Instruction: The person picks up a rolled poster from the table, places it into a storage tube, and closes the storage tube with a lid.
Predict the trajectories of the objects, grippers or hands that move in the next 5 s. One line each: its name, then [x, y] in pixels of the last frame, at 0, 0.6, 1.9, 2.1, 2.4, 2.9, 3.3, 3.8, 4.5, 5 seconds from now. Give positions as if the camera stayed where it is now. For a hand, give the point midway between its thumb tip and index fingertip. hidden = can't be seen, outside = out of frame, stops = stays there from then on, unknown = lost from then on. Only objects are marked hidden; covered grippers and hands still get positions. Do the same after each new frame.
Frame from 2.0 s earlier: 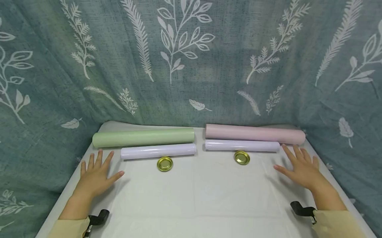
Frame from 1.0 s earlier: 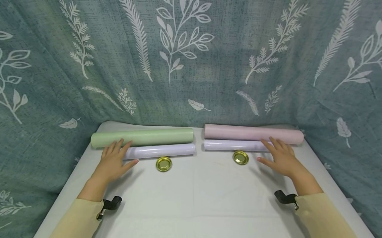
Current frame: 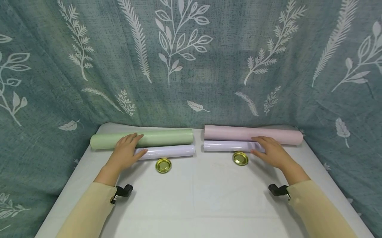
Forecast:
rolled lavender-white poster: [241, 146] [241, 146] [241, 146] [241, 146] [240, 146] [242, 145] [242, 144] [243, 141] [244, 136] [242, 136]
left hand: [151, 141] [155, 136] [157, 134] [158, 134] [158, 135] [159, 136] [158, 137] [157, 135] [153, 135] [154, 137]
right hand: [253, 143] [251, 143] [251, 145] [251, 145] [252, 145] [252, 143] [252, 143] [254, 141] [255, 136] [253, 135]

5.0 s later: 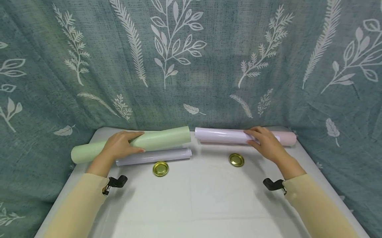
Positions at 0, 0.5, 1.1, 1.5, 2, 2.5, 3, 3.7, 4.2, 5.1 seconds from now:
light green storage tube: [134, 143] [134, 146] [137, 151] [139, 153] [141, 155] [142, 156] [144, 157] stops
rolled lavender-white poster: [237, 137] [231, 139] [225, 144] [221, 145] [216, 146] [212, 147] [209, 147] stops
left hand: [150, 140] [150, 145] [154, 149] [156, 151] [159, 153] [160, 154] [162, 154] stops
right hand: [248, 136] [245, 139] [237, 142] [233, 144] [227, 145] [224, 145] [220, 146] [214, 147] [213, 148] [233, 139]

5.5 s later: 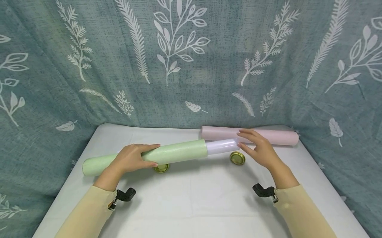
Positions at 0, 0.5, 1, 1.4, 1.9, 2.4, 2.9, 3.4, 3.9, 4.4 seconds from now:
right hand: [240, 139] [239, 143] [236, 146] [231, 147] [226, 148] [221, 149] [215, 151] [213, 152] [221, 147] [231, 147]

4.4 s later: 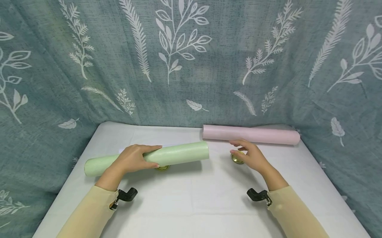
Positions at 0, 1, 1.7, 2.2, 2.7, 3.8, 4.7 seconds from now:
gold metal lid: [238, 158] [238, 158] [238, 156] [239, 156] [241, 156] [235, 153] [225, 146]
right hand: [232, 146] [240, 151] [239, 154] [238, 155] [240, 154] [237, 151] [227, 146]

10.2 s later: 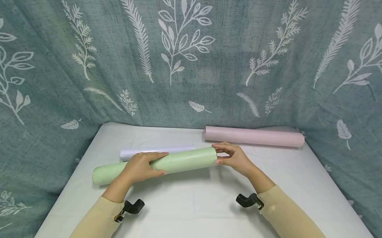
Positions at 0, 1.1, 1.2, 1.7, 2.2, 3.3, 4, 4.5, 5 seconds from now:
light green storage tube: [155, 165] [153, 164] [152, 164] [147, 154] [146, 146] [150, 137] stops
gold metal lid: [215, 155] [214, 157] [213, 157] [207, 148] [204, 139] [197, 133] hidden hidden hidden
left hand: [173, 162] [171, 162] [170, 161] [165, 153] [164, 144] [164, 136] stops
right hand: [217, 152] [220, 154] [221, 153] [230, 148] [236, 143] [243, 130] stops

